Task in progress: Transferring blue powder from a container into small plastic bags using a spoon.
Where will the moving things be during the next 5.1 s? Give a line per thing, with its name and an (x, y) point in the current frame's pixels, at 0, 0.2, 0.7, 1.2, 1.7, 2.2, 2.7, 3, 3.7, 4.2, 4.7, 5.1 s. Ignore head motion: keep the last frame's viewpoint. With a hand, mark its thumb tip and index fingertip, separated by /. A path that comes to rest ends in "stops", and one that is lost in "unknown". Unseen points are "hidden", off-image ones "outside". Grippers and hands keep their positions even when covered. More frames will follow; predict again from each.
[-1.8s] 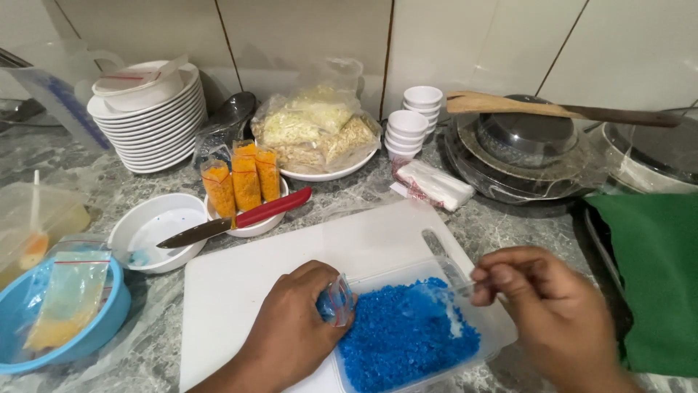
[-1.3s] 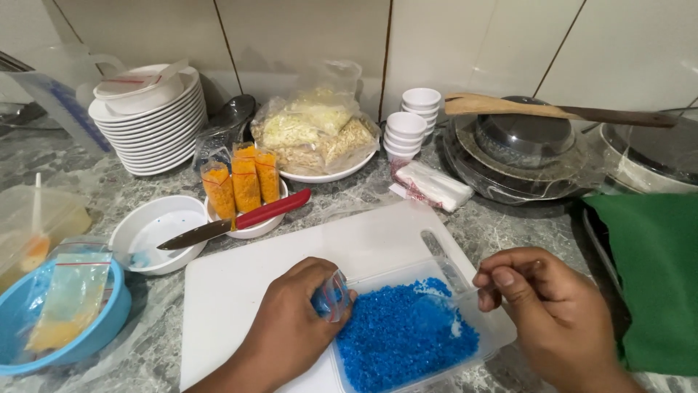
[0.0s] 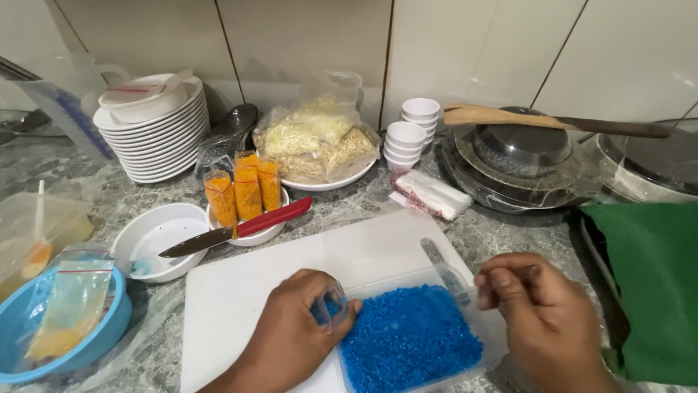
clear plastic spoon: (464, 295) (479, 286) (446, 300) (458, 288) (453, 285) (398, 305) (390, 313) (365, 315) (327, 341) (448, 286) (451, 287) (453, 292)
small zip bag of blue powder: (330, 307) (330, 310) (339, 315) (336, 313) (346, 312) (347, 309) (331, 314) (324, 324) (323, 327) (303, 328) (334, 297) (347, 297)
left hand: (359, 305)/(335, 313) (361, 307)/(327, 321) (357, 307)/(335, 320) (358, 304)/(336, 315) (364, 319)/(350, 313) (359, 307)/(355, 308) (338, 318)/(351, 291) (345, 352)/(328, 316) (335, 351)/(314, 307) (310, 326)/(305, 324) (334, 268)/(355, 278) (351, 265)/(370, 299)
right hand: (497, 276)/(483, 272) (523, 263)/(509, 263) (473, 274)/(457, 279) (502, 256)/(488, 254) (501, 266)/(483, 267) (463, 308)/(438, 293) (435, 323)/(420, 301) (401, 318)/(383, 305) (345, 334)/(337, 332) (483, 252)/(471, 243) (477, 260)/(469, 248) (520, 267)/(510, 259)

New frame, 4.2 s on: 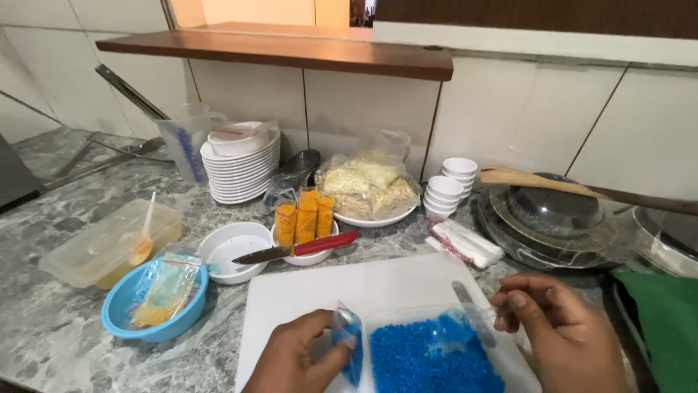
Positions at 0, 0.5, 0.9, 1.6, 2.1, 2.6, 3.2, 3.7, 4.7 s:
clear plastic spoon: (478, 321) (492, 326) (491, 324) (486, 309) (496, 314) (497, 317) (495, 316) (502, 315) (489, 324)
small zip bag of blue powder: (346, 341) (379, 312) (388, 316) (392, 330) (392, 332) (393, 331) (390, 331) (385, 318) (365, 314)
left hand: (352, 340)/(347, 338) (381, 288)/(397, 300) (394, 289)/(407, 322) (407, 303)/(416, 329) (408, 305)/(415, 333) (408, 305)/(415, 331) (407, 305)/(413, 330) (395, 302)/(403, 306) (404, 320)/(377, 311)
right hand: (511, 294)/(500, 285) (507, 306)/(500, 294) (548, 317)/(539, 308) (569, 323)/(558, 312) (567, 318)/(554, 312) (565, 323)/(553, 317) (560, 323)/(548, 317) (564, 309)/(555, 307) (526, 306)/(511, 302)

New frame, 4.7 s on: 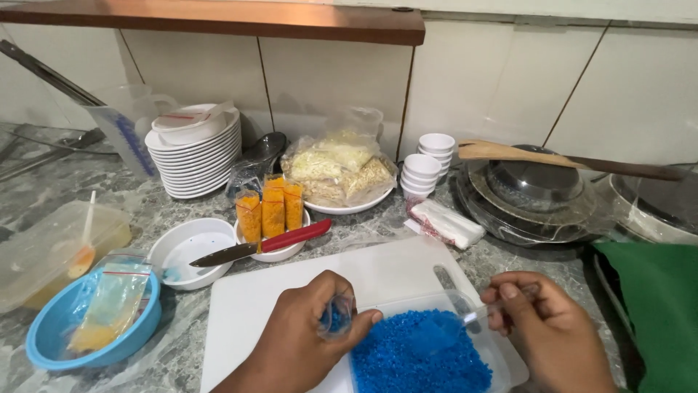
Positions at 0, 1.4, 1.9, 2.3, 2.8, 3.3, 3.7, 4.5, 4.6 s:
clear plastic spoon: (469, 319) (454, 322) stops
small zip bag of blue powder: (335, 316) (344, 314) (327, 290) (311, 280) (320, 272) (322, 281) (325, 286) (325, 291) (330, 296)
left hand: (378, 318)/(348, 311) (376, 308)/(351, 300) (337, 309)/(329, 277) (330, 289)/(312, 255) (353, 287)/(321, 264) (348, 278)/(334, 264) (335, 303)/(336, 287) (333, 309)/(335, 298) (353, 300)/(341, 299)
right hand: (507, 290)/(491, 286) (483, 295)/(504, 266) (328, 322)/(336, 307) (323, 296)/(320, 295) (332, 277)/(328, 279) (342, 277)/(340, 280) (331, 310)/(331, 308) (329, 315)/(329, 308) (350, 309)/(355, 292)

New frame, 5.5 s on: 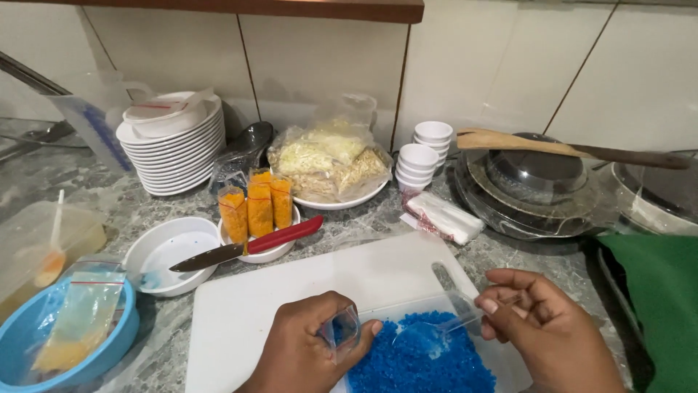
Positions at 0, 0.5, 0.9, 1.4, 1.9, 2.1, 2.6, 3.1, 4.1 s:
clear plastic spoon: (449, 325) (454, 328) (466, 324) (473, 325) (445, 332) (432, 343) (403, 353) (405, 353) (405, 347)
small zip bag of blue powder: (341, 330) (348, 338) (348, 341) (352, 340) (357, 342) (361, 345) (365, 348) (362, 344) (334, 316)
left hand: (377, 325)/(348, 336) (378, 327)/(357, 333) (381, 327)/(360, 325) (376, 329)/(347, 347) (366, 353)/(358, 336) (372, 356)/(364, 330) (376, 358)/(370, 329) (377, 350)/(363, 337) (366, 319)/(352, 314)
right hand: (486, 301)/(484, 279) (477, 309)/(464, 295) (506, 295)/(494, 279) (533, 306)/(524, 297) (503, 328)/(491, 322) (488, 355)/(473, 335) outside/(441, 355) outside/(456, 365) (452, 371)/(428, 356)

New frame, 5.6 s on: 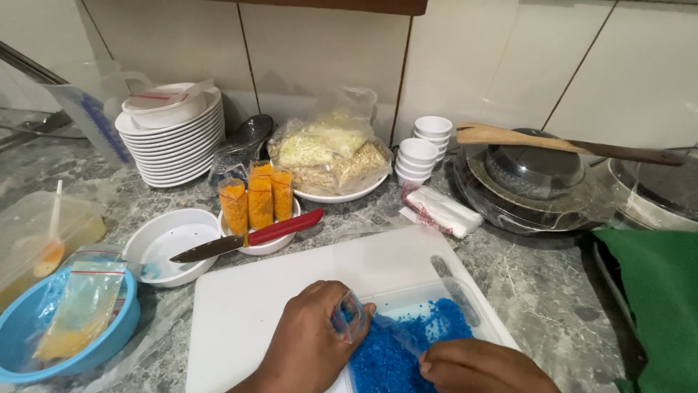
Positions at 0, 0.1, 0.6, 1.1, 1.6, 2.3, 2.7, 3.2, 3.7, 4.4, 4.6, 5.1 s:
clear plastic spoon: (410, 344) (432, 339) (459, 312) (503, 328) (477, 318) (473, 308) (455, 317) (427, 333) (402, 343) (454, 315) (460, 319) (451, 324)
small zip bag of blue powder: (347, 317) (347, 317) (352, 321) (353, 321) (350, 328) (362, 334) (362, 337) (368, 337) (367, 332) (352, 322) (345, 323) (320, 301)
left hand: (373, 310)/(344, 323) (373, 311)/(343, 324) (375, 317)/(351, 320) (375, 317)/(347, 322) (377, 325)/(351, 329) (388, 333)/(359, 341) (374, 348)/(359, 337) (384, 355)/(368, 336) (382, 347)/(368, 329) (380, 332)/(362, 319) (376, 321)/(356, 318) (359, 301)/(339, 300)
right hand: (439, 383)/(418, 377) (458, 378)/(438, 355) (465, 359)/(449, 335) (534, 280)/(510, 275) (512, 280)/(496, 275) (530, 278)/(515, 278) (516, 299)/(502, 293) (470, 344)/(455, 327) outside/(427, 359) (526, 323)/(509, 311) (514, 315)/(499, 309) (495, 320)/(479, 312)

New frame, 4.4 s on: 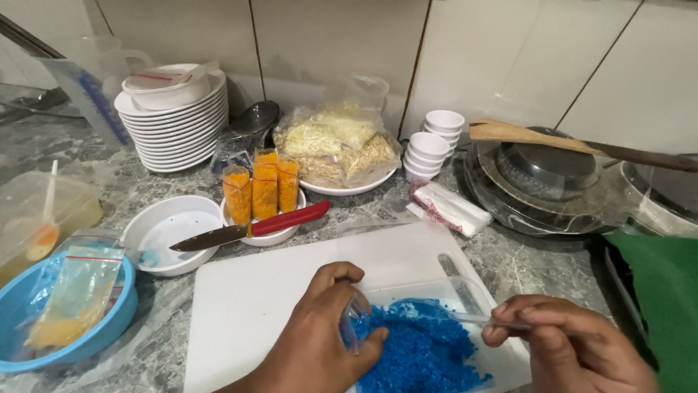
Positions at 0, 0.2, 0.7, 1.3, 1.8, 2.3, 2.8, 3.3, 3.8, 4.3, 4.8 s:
clear plastic spoon: (464, 318) (470, 322) (459, 326) (459, 325) (458, 323) (461, 323) (481, 307) (464, 313) (472, 307) (456, 319) (433, 328)
small zip bag of blue powder: (356, 320) (349, 321) (323, 297) (327, 298) (321, 302) (328, 316) (331, 323) (337, 328) (342, 341) stops
left hand: (385, 332)/(366, 317) (382, 320)/(361, 317) (364, 299)/(343, 297) (353, 328)/(341, 300) (333, 322)/(338, 296) (340, 341)/(344, 325) (338, 356)/(338, 331) (347, 363)/(362, 319) (352, 382)/(366, 334) (358, 389)/(371, 327) (360, 389)/(373, 332)
right hand: (540, 329)/(522, 316) (528, 320)/(512, 313) (506, 324)/(489, 315) (508, 321)/(491, 313) (507, 318)/(491, 313) (505, 317)/(491, 309) (524, 294)/(513, 282) (495, 292)/(487, 275) (523, 286)/(513, 270) (513, 304)/(505, 292) (486, 314)/(478, 307)

